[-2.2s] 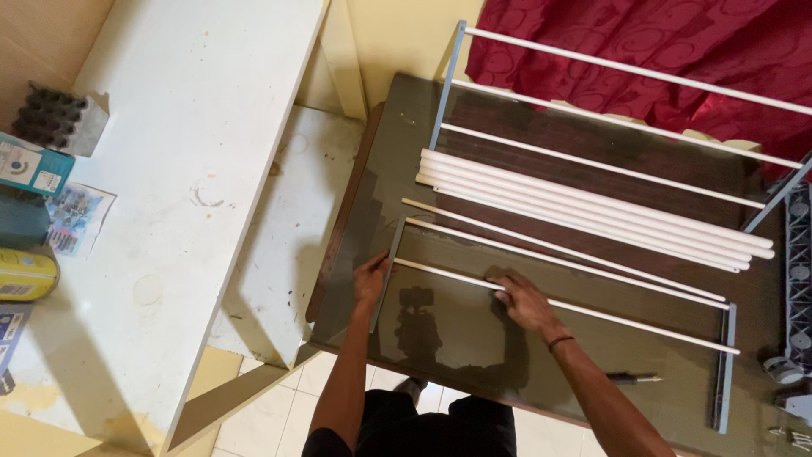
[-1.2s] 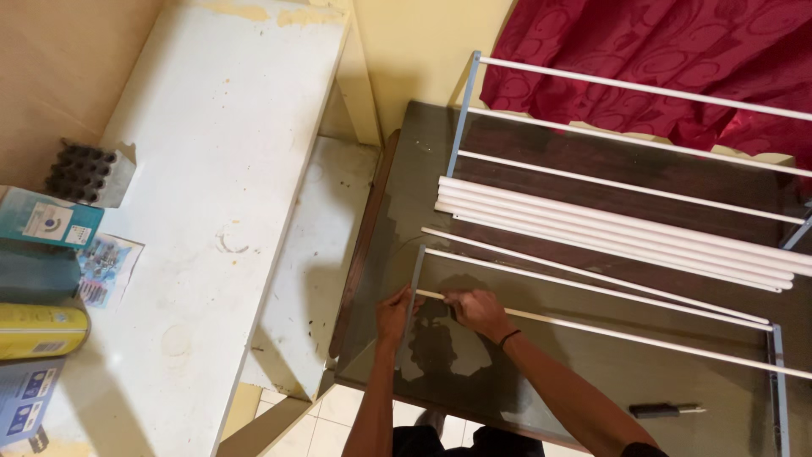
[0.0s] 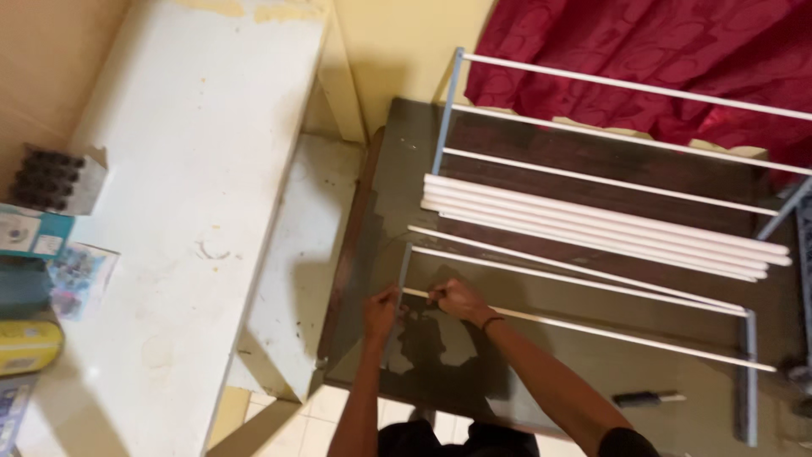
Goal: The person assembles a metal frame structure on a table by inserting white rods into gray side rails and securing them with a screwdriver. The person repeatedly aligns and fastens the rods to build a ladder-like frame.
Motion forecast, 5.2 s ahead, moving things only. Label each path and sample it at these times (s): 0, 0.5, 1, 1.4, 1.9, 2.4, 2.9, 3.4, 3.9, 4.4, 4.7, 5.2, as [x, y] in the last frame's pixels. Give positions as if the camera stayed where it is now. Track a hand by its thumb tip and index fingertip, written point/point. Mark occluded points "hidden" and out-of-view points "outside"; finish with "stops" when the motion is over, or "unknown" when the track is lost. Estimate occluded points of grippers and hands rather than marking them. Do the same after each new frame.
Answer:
thin white rod: [589, 330] [584, 331] [570, 334] [589, 345] [604, 349] [607, 345] [602, 345] [598, 343] [602, 345] [615, 351] [618, 351] [622, 355]
gray side rail: [397, 305] [409, 297] [462, 289] stops
gray side rail: [752, 378] [752, 378] [752, 378] [733, 375] [733, 371] [733, 386] [729, 384] [734, 382] [741, 386] [752, 394] [780, 402] [770, 397]
left hand: [397, 288]/[400, 283] [412, 288]/[399, 277] [501, 300]/[492, 282] [718, 379]/[720, 357] [741, 385]/[744, 375] [751, 381]/[755, 370] [748, 384]/[754, 377] [748, 381]/[751, 374] [754, 383]/[752, 379] [740, 367]/[710, 371] [742, 372]/[710, 379] [750, 372]/[717, 382]
right hand: [434, 295]/[430, 299] [499, 312]/[508, 297] [720, 411]/[741, 401] [745, 406]/[763, 392] [740, 396]/[749, 377] [747, 387]/[733, 374] [748, 380]/[730, 375] [751, 376]/[733, 375] [767, 384]/[739, 381] [759, 376]/[742, 381] [778, 370]/[749, 382] [769, 372]/[750, 384]

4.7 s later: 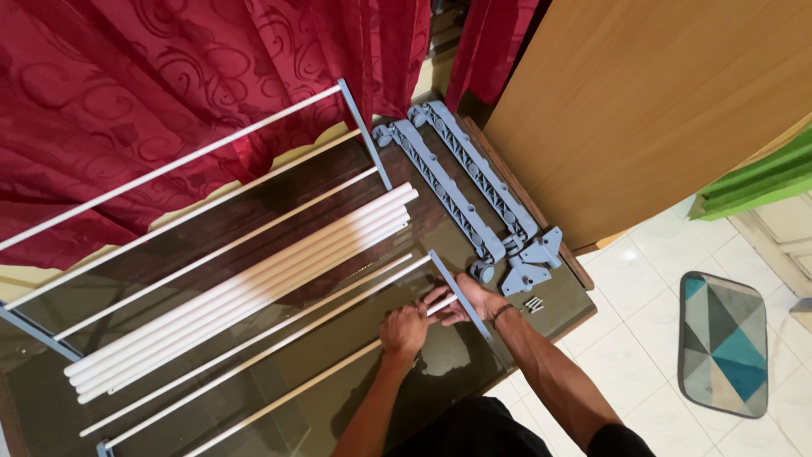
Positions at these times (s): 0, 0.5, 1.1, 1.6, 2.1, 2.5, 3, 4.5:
thin white rod: [321, 374] [321, 378] [311, 386] [287, 392] stops
gray side rail: [462, 297] [459, 296] [460, 300] [449, 288] [447, 286] [444, 284] [453, 292] [453, 292]
left hand: [420, 302]/[415, 321] [420, 300]/[417, 320] [426, 306]/[419, 324] [414, 314]/[414, 311] [365, 334]/[349, 322] [364, 336]/[344, 323] [363, 340]/[346, 317] [278, 435]/[246, 413]
right hand: [444, 276]/[430, 304] [446, 278]/[437, 302] [452, 283]/[444, 301] [447, 274]/[442, 279] [444, 283]/[444, 268] [442, 285]/[442, 267] [455, 297]/[450, 276] [345, 372]/[346, 338]

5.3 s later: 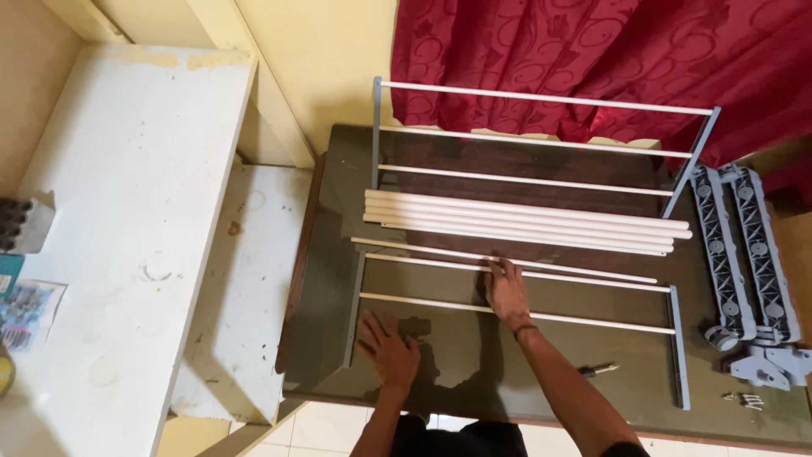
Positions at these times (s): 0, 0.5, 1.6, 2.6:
thin white rod: [504, 260] [500, 257] [604, 360] [655, 371]
black-handled screwdriver: [596, 369] [596, 369] [567, 375] [522, 285]
left hand: [409, 336]/[382, 310] [439, 350]/[436, 317] [560, 390]/[555, 367] [496, 303]/[492, 292]
right hand: [489, 276]/[491, 262] [482, 256]/[481, 251] [589, 361]/[587, 349] [630, 357]/[622, 352]

